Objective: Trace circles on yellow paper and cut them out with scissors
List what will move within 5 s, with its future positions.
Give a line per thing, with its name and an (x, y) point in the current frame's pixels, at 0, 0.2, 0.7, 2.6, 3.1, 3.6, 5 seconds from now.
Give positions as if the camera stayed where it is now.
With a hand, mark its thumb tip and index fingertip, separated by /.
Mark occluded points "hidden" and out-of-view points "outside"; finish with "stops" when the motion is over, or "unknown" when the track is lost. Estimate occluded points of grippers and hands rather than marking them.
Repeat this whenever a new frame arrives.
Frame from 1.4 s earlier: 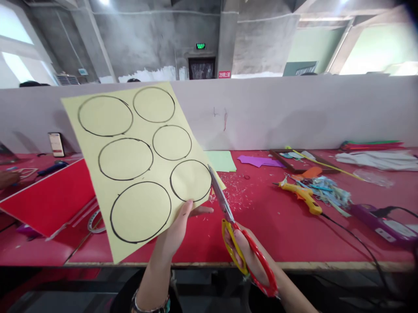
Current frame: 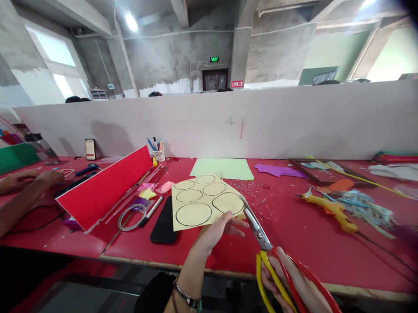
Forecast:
yellow paper with traced circles: (204, 201) (209, 193) (210, 193) (178, 207) (180, 208) (191, 208) (194, 198)
scissors with red and yellow handles: (266, 247) (266, 243) (263, 246) (252, 243) (258, 244) (264, 244) (262, 243)
left hand: (231, 208)/(245, 225) (220, 201)/(233, 208) (216, 200)/(226, 201) (204, 198)/(211, 198) (208, 199)/(212, 208) (215, 202)/(220, 205) (206, 201)/(202, 215)
right hand: (269, 247)/(267, 279) (267, 241)/(265, 273) (264, 245)/(262, 276) (262, 255)/(247, 269) unknown

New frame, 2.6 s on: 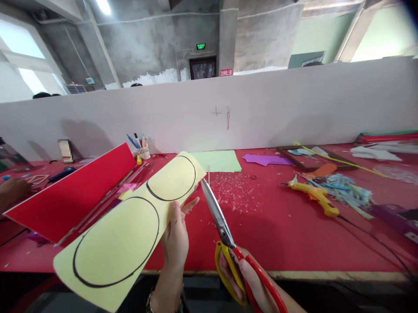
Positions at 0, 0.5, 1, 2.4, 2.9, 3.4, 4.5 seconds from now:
yellow paper with traced circles: (144, 213) (133, 219) (149, 216) (165, 201) (171, 200) (180, 198) (190, 195)
scissors with red and yellow handles: (229, 243) (234, 245) (239, 246) (237, 245) (239, 240) (241, 240) (243, 239)
left hand: (175, 200)/(186, 198) (168, 205)/(179, 213) (178, 207)/(189, 207) (179, 203)/(174, 219) (181, 202)/(186, 227) (186, 205)/(186, 233) (190, 202)/(193, 231)

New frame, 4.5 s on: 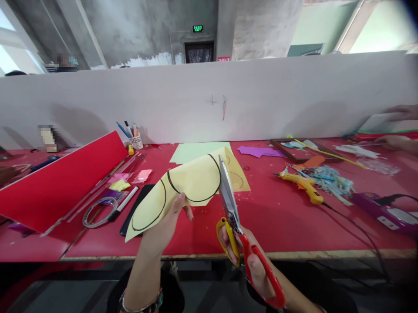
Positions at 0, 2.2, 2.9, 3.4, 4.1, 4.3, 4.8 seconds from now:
yellow paper with traced circles: (183, 183) (165, 181) (167, 183) (168, 185) (163, 187) stops
scissors with red and yellow handles: (234, 224) (227, 229) (228, 228) (231, 229) (228, 229) stops
left hand: (183, 190)/(186, 218) (178, 193)/(172, 190) (181, 195)/(176, 193) (183, 196)/(179, 192) (175, 200)/(175, 196) (175, 201)/(175, 197) (173, 202)/(170, 200)
right hand: (250, 256)/(228, 248) (243, 261)/(217, 251) (244, 261)/(222, 253) (242, 251)/(229, 254) (243, 260)/(222, 252) (241, 257)/(225, 254) (243, 256)/(227, 255)

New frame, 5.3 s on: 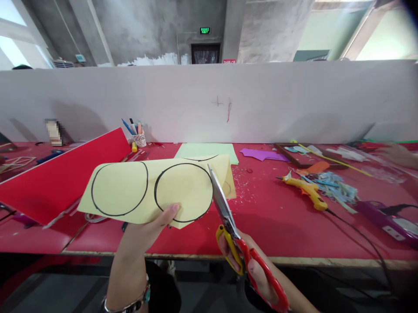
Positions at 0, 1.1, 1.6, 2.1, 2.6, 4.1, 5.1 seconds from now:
yellow paper with traced circles: (160, 186) (156, 187) (163, 190) (163, 189) (174, 194) (166, 192) (167, 195)
scissors with red and yellow handles: (232, 230) (238, 233) (243, 233) (241, 233) hidden (244, 233) (244, 235)
left hand: (180, 207)/(172, 206) (173, 210)/(173, 204) (177, 212)/(175, 194) (174, 208)/(170, 194) (178, 211)/(178, 192) (175, 210)/(172, 191) (176, 213)/(169, 188)
right hand: (250, 265)/(223, 251) (258, 265)/(243, 258) (270, 267)/(246, 256) (263, 256)/(251, 261) unknown

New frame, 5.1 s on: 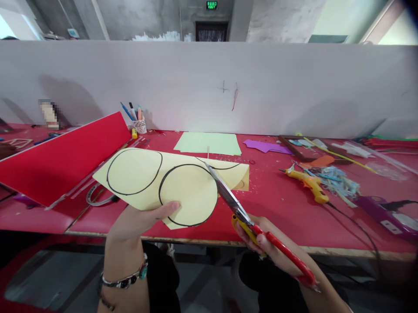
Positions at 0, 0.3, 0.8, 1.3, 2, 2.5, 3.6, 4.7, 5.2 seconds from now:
yellow paper with traced circles: (170, 181) (166, 180) (178, 166) (178, 159) (209, 165) (210, 165) (208, 166) (191, 165) (182, 162)
scissors with red and yellow handles: (247, 223) (246, 222) (244, 220) (243, 218) (242, 215) (241, 214) (243, 218) stops
left hand: (179, 199)/(171, 174) (175, 200)/(169, 178) (159, 170)/(160, 165) (167, 170)/(171, 163) (175, 171)/(175, 163) (177, 170)/(179, 169) (172, 167)/(171, 159) (183, 178)/(181, 162) (183, 180)/(182, 168)
right hand: (261, 237)/(248, 242) (258, 235)/(252, 243) (252, 235)/(245, 239) unknown

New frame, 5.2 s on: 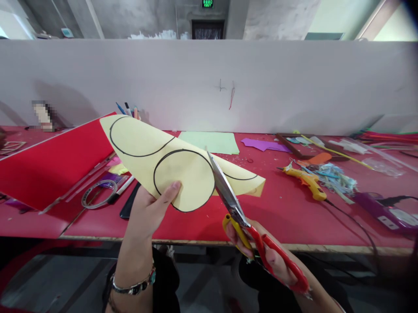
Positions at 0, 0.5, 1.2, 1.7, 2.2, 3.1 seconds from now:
left hand: (178, 181)/(177, 168) (177, 185)/(170, 167) (176, 185)/(170, 166) (175, 185)/(172, 169) (152, 176)/(154, 170) (156, 180)/(158, 170)
right hand: (271, 256)/(236, 244) (270, 263)/(230, 241) (264, 258)/(236, 250) (262, 258)/(240, 252) (258, 268)/(225, 231) unknown

